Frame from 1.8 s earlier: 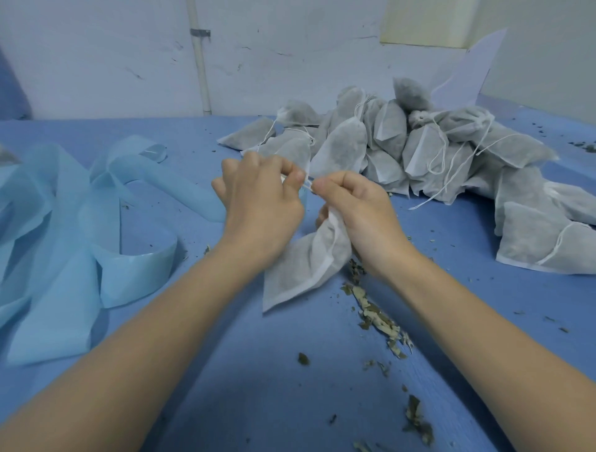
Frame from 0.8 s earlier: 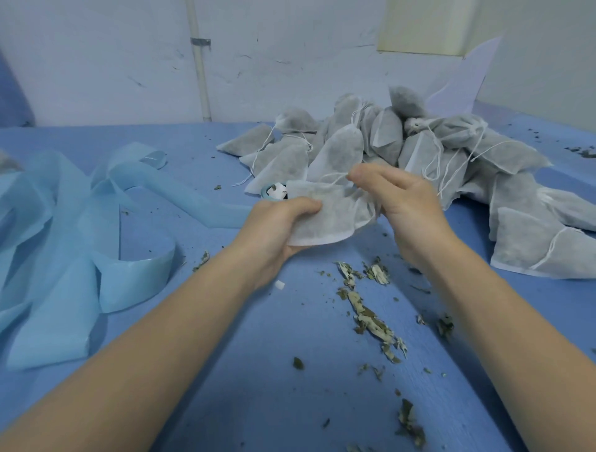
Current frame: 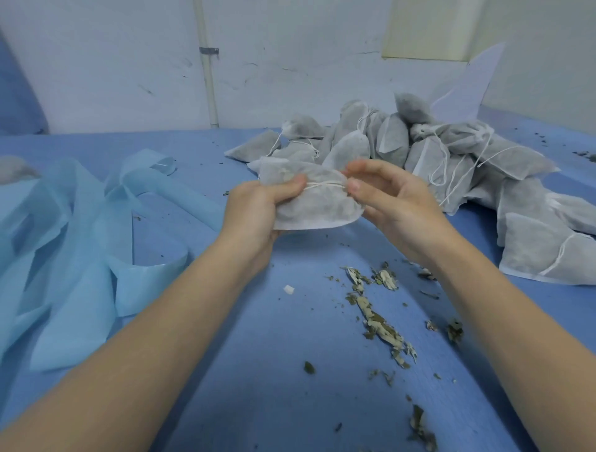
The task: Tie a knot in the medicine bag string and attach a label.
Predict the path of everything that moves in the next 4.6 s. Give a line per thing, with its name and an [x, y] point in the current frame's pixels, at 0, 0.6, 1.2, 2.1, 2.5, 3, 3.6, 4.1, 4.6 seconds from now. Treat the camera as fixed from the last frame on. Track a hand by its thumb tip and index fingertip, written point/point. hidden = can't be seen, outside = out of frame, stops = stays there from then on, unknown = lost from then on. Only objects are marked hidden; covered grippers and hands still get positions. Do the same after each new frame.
white drawstring herb bag: [312, 198] [246, 169] [267, 182] [267, 182] [267, 186] [270, 187] [270, 174] [305, 191] [313, 201]
label roll with trailing blue backing strip: [281, 207] [277, 211] [283, 221] [283, 220] [283, 221] [282, 223] [280, 212] stops
small white printed label: hidden hidden hidden [292, 223] [293, 221] [290, 224] [294, 208] [310, 191] [315, 203]
left hand: [305, 182]/[307, 182] [232, 156]/[227, 158] [254, 162]/[248, 164] [247, 163]/[241, 174] [247, 166]/[239, 178] [248, 166]/[241, 178] [269, 163]/[258, 165] [304, 187]/[307, 178] [314, 216]/[313, 194]
right hand: [350, 180]/[343, 169] [285, 220]/[285, 187] [274, 225]/[283, 190] [290, 227]/[295, 205] [294, 217]/[303, 211] [291, 220]/[297, 226] [281, 218]/[297, 208] [301, 190]/[326, 163] [308, 182]/[315, 172]

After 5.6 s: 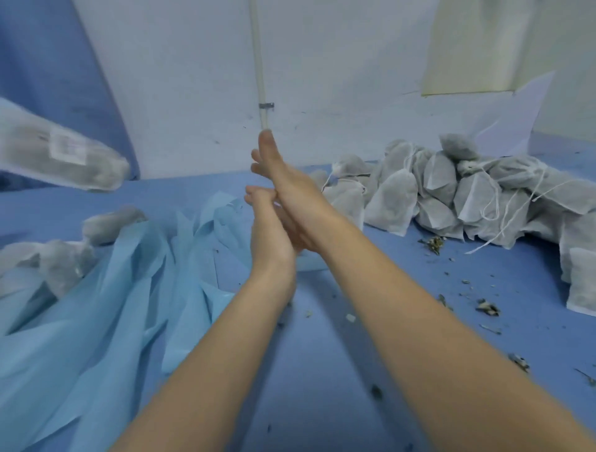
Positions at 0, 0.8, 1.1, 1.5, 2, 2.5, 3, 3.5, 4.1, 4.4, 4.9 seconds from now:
white drawstring herb bag: [438, 217] [438, 217] [439, 212] [437, 235] [415, 259] [403, 278] [364, 286] [356, 283] [350, 284] [342, 288] [342, 287]
left hand: [275, 185]/[305, 199] [435, 229]/[435, 233] [432, 230]/[429, 232] [424, 224]/[425, 230] [373, 239]/[381, 246] [465, 280]/[443, 234] [440, 254]/[426, 259] [417, 239]/[398, 262] [399, 228]/[402, 230] [403, 227]/[404, 233] [392, 225]/[403, 236]
right hand: [248, 135]/[233, 165] [469, 213]/[462, 211] [462, 221]/[457, 217] [449, 220]/[438, 213] [449, 217]/[426, 256] [438, 218]/[420, 249] [427, 219]/[419, 235] [426, 221]/[453, 259] [430, 243]/[414, 215] [413, 256]/[389, 216] [410, 248]/[418, 243]

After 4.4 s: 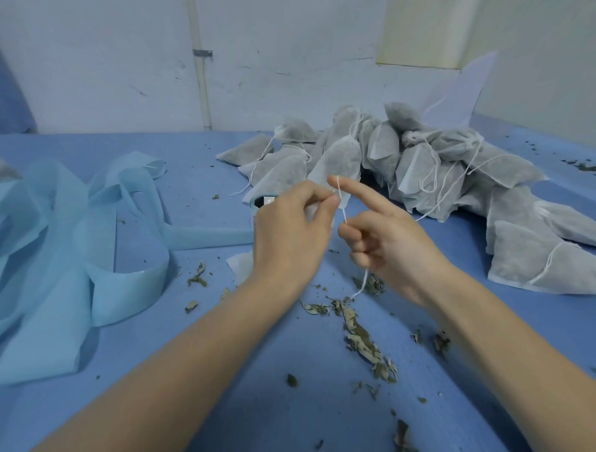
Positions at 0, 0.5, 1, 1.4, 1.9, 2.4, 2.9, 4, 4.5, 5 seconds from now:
white drawstring herb bag: [265, 264] [267, 263] [248, 257] [247, 263] [250, 263] [254, 260] [324, 277] [343, 227] [320, 210] [234, 169]
left hand: [335, 194]/[337, 201] [324, 192]/[335, 204] [335, 203]/[343, 217] [329, 193]/[331, 204] [344, 195]/[339, 196] [346, 180]/[349, 190] [322, 182]/[320, 190] [335, 192]/[338, 200] [320, 196]/[306, 189] [234, 156]/[225, 157]
right hand: [347, 227]/[321, 181] [344, 218]/[352, 213] [345, 202]/[339, 222] [343, 209]/[333, 211] [349, 205]/[347, 210] [355, 194]/[342, 199] [345, 193]/[352, 208] [360, 197]/[356, 192] [356, 185]/[353, 176] [266, 232]/[278, 184]

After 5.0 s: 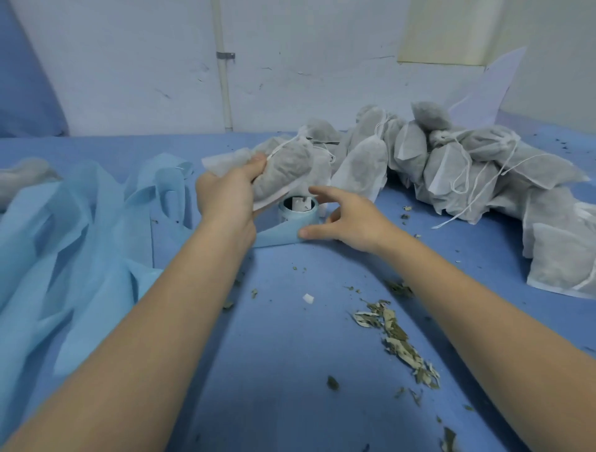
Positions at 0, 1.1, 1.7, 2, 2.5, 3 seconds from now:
white drawstring herb bag: [272, 171] [294, 189] [298, 187] [298, 187] [308, 182] [333, 193]
label roll with trailing blue backing strip: [299, 212] [305, 224] [308, 226] [313, 223] stops
small white printed label: hidden [319, 227] [321, 226] [313, 243] [340, 201] [346, 202]
left hand: [267, 158]/[257, 159] [286, 171]/[264, 179] [291, 171]/[266, 180] [291, 171]/[266, 181] [319, 176]/[298, 162] [337, 193]/[331, 180]
right hand: [296, 233]/[306, 185] [313, 226]/[315, 203] [314, 222]/[329, 227] [295, 253]/[312, 246] [325, 212]/[337, 200] [340, 202]/[351, 188]

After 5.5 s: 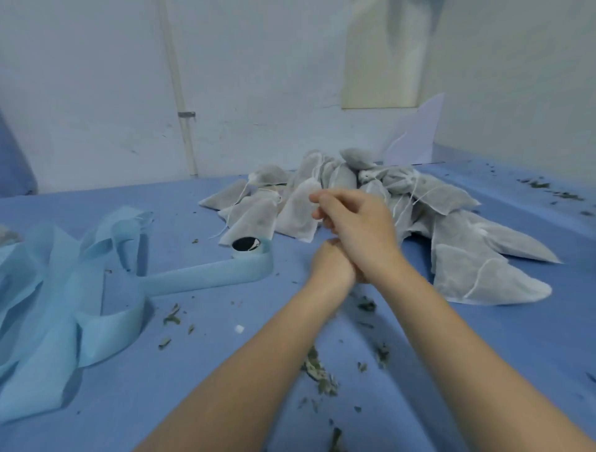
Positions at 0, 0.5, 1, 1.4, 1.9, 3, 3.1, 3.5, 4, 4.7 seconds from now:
white drawstring herb bag: [484, 279] [424, 272] [348, 264] [290, 272] [254, 304] [231, 305] [235, 305] [233, 309] [225, 312] [228, 316]
right hand: [318, 197]/[307, 201] [393, 231]/[380, 232] [346, 230]/[338, 236] [308, 240]/[311, 258] [326, 226]/[318, 248] [303, 245]/[314, 278] [313, 240]/[315, 268] [303, 259]/[274, 240] [302, 265]/[269, 233] [290, 258]/[304, 255]

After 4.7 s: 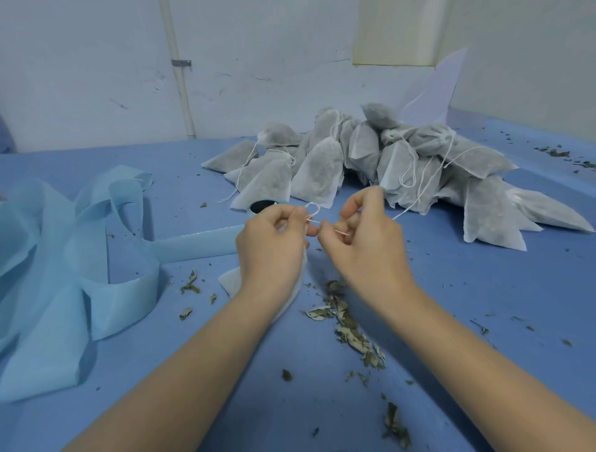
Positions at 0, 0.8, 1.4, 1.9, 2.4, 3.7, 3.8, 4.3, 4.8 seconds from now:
white drawstring herb bag: [256, 284] [242, 273] [247, 275] [244, 272] [294, 285] [307, 241] [306, 237] [241, 183] [245, 185]
label roll with trailing blue backing strip: [264, 212] [264, 212] [264, 212] [264, 212] [264, 212] [264, 212] [264, 212] [271, 222] [271, 220]
left hand: [300, 209]/[313, 218] [319, 212]/[320, 219] [319, 219]/[324, 213] [316, 200]/[323, 203] [280, 170]/[289, 177] [308, 198]/[318, 213] [306, 208]/[312, 216] [224, 164]/[231, 169] [225, 164]/[233, 170]
right hand: [323, 222]/[345, 217] [327, 224]/[322, 226] [334, 224]/[325, 226] [322, 200]/[316, 205] [293, 181]/[298, 194] [309, 220]/[311, 220] [311, 217]/[312, 216] [286, 228]/[290, 206] [261, 233]/[261, 204]

